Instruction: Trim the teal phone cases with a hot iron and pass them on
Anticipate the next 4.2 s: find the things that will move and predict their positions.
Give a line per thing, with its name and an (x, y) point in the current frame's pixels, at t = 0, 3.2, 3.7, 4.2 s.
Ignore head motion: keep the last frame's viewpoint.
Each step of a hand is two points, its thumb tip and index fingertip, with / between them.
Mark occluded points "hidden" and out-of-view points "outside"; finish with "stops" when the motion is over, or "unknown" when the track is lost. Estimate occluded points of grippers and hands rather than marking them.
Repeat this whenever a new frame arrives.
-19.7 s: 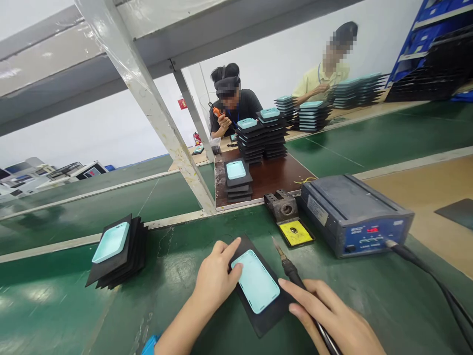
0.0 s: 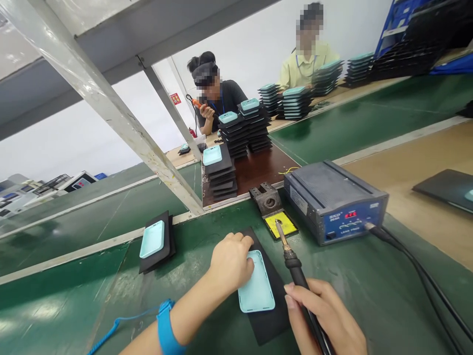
black-handled soldering iron: (295, 267) hidden hidden (283, 271)
teal phone case: (255, 283) (265, 324) (264, 319) (259, 271)
left hand: (246, 260)/(252, 249) (237, 272)/(270, 264) (231, 268)/(261, 259) (236, 253)/(248, 237)

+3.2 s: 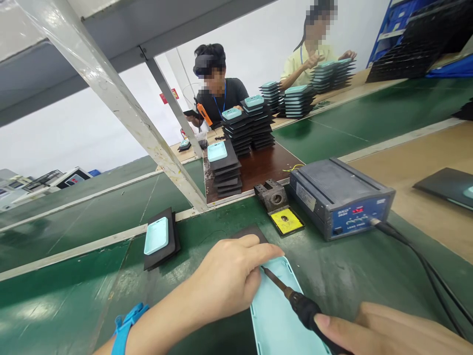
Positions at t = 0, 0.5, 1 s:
teal phone case: (282, 316) (279, 310) (268, 265)
left hand: (252, 265)/(285, 257) (244, 262)/(274, 252) (244, 248)/(255, 232)

